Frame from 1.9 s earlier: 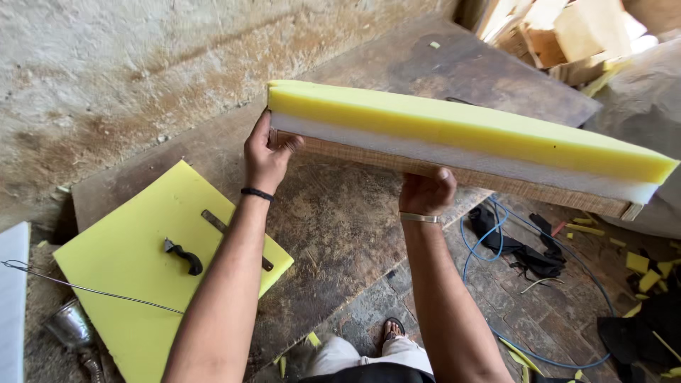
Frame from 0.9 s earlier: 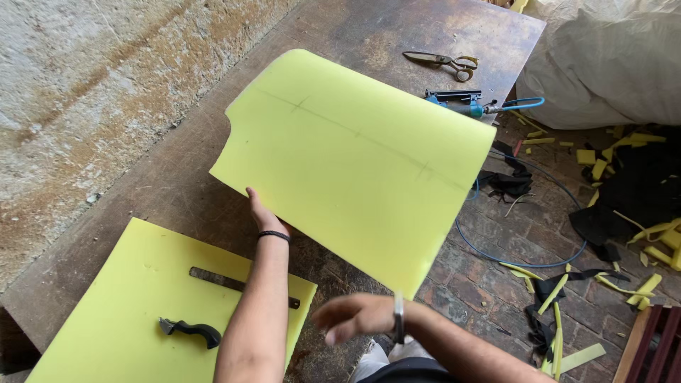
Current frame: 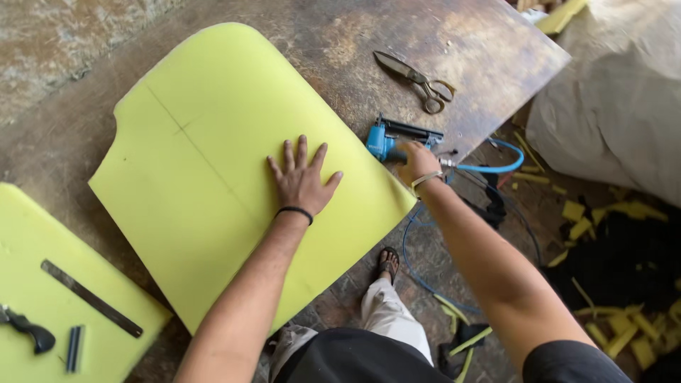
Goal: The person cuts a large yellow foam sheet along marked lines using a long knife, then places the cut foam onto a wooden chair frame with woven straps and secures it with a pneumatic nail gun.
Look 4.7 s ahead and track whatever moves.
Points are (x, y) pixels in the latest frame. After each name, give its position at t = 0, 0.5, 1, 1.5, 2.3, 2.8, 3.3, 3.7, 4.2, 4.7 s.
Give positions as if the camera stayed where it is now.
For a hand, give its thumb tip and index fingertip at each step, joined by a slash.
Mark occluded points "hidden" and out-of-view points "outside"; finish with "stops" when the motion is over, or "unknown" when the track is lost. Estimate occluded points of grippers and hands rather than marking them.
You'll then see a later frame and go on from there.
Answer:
yellow foam-covered wooden chair panel: (239, 176) (237, 209) (237, 227) (230, 224) (233, 221) (266, 194) (265, 193) (275, 189) (265, 192) (242, 197)
blue pneumatic nail gun: (398, 141) (390, 120) (405, 110) (405, 110) (405, 110) (405, 110) (405, 110) (405, 110) (405, 110) (371, 93)
left hand: (338, 175)/(322, 143) (317, 203)/(296, 178) (193, 281)/(154, 290) (168, 292)/(131, 293) (192, 345)/(166, 347) (255, 316)/(226, 321) (195, 256)/(177, 246) (161, 219)/(153, 223) (203, 292)/(174, 315) (244, 263)/(215, 267)
right hand: (397, 164)/(399, 143) (377, 142)/(383, 124) (284, 193)/(284, 167) (241, 228)/(243, 179) (243, 227)/(245, 179) (321, 178)/(311, 151) (352, 230)/(388, 203) (370, 237)/(383, 234) (367, 153)/(372, 136) (351, 147)/(344, 137)

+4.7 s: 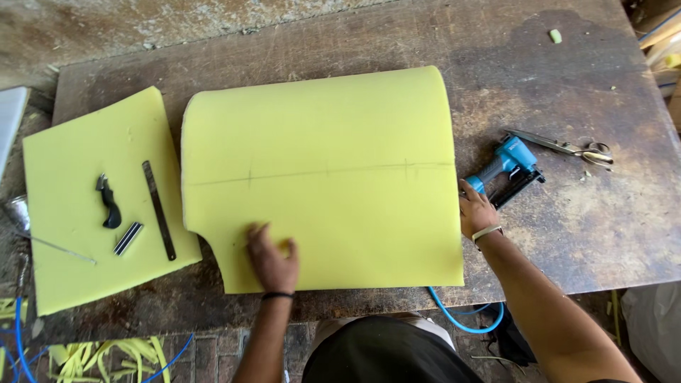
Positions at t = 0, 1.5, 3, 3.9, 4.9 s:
yellow foam-covered wooden chair panel: (325, 181) (325, 181) (330, 143) (323, 140) (320, 153)
blue pneumatic nail gun: (507, 170) (530, 162) stops
long flat metal knife blade: (159, 211) (159, 211) (159, 211) (159, 211) (153, 198)
left hand: (288, 236)/(266, 223) (317, 230)/(292, 206) (261, 220)/(254, 191) (308, 230)/(281, 206) (173, 232)/(161, 222)
right hand: (448, 204)/(447, 190) (358, 187)/(357, 162) (396, 211)/(396, 223) (431, 176)/(443, 175) (264, 208)/(272, 181)

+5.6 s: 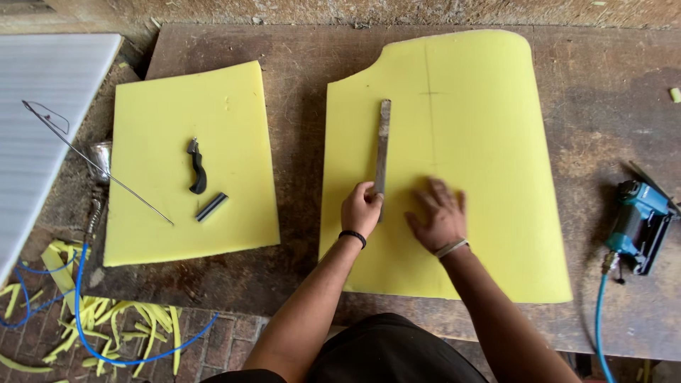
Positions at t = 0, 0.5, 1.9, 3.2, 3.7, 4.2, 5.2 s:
long flat metal knife blade: (382, 154) (388, 157) (441, 172) (453, 131) (453, 130) (448, 131) (452, 165)
left hand: (380, 196)/(372, 186) (375, 197)/(370, 187) (383, 175)/(391, 174) (437, 141)/(425, 114) stops
right hand: (407, 215)/(419, 187) (432, 217)/(464, 180) (528, 158)/(518, 148) (461, 184)/(465, 158) (462, 186)/(466, 158) (462, 189)/(462, 165) (465, 224)/(469, 202)

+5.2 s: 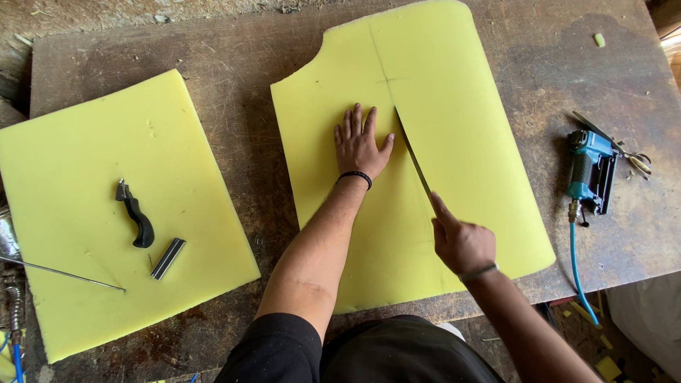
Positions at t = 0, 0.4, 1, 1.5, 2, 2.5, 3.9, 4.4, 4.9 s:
long flat metal knife blade: (419, 170) (425, 189) (430, 211) (439, 230) (447, 256) (462, 287) (441, 163) (421, 146) (421, 154)
left hand: (390, 137)/(372, 107) (389, 137)/(371, 108) (385, 146)/(373, 116) (404, 174)/(387, 142) (408, 211)/(393, 176) (408, 212)/(394, 177) (401, 169)/(388, 130) stops
right hand: (439, 222)/(438, 198) (442, 234)/(440, 208) (442, 248)/(438, 225) (452, 277)/(452, 248) (462, 299)/(459, 270) (480, 324)/(469, 295) (451, 211)/(454, 182) (436, 191)/(436, 165) (429, 194)/(427, 166)

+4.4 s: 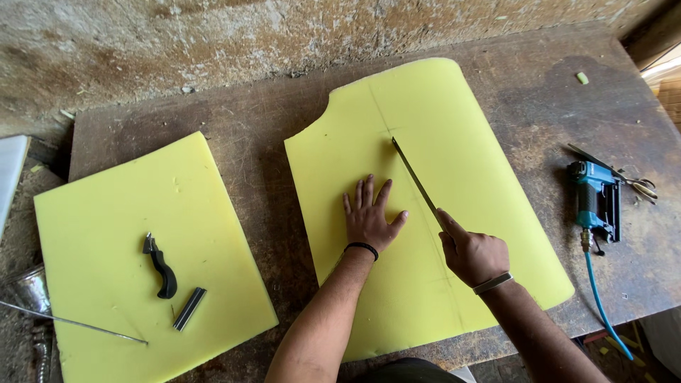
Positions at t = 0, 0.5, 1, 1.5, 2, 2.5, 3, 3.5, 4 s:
long flat metal knife blade: (424, 193) (424, 199) (428, 209) (430, 212) (436, 222) (447, 242) (458, 269) (466, 284) (473, 297)
left hand: (407, 213)/(387, 179) (406, 214)/(386, 180) (407, 213)/(388, 179) (407, 212)/(389, 177) (407, 212)/(391, 178) (407, 212)/(391, 177) (409, 212)/(392, 176) (408, 226)/(391, 197) (419, 264)/(399, 232)
right hand: (444, 234)/(440, 209) (437, 237)/(432, 210) (447, 242)/(438, 219) (451, 253)/(445, 229) (457, 261)/(449, 235) (462, 265)/(450, 241) (476, 290)/(462, 266) (484, 317)/(472, 289) (498, 329)/(483, 297)

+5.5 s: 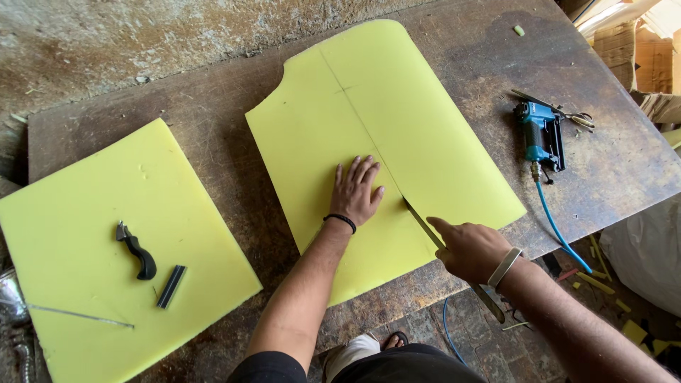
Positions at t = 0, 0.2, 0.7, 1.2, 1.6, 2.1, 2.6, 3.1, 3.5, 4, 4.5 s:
long flat metal knife blade: (447, 253) (449, 246) (407, 194) (431, 230) (429, 228) (435, 223) (443, 219) (448, 207) (433, 177) (408, 198) (446, 249)
right hand: (445, 250)/(438, 219) (454, 245)/(444, 221) (422, 209)/(409, 186) (427, 222)/(411, 197) (432, 226)/(415, 202) (430, 214)/(428, 217) (437, 215)/(441, 213) (438, 215)/(446, 213) (424, 179)/(415, 156) (409, 203)/(401, 180) (439, 233)/(422, 209)

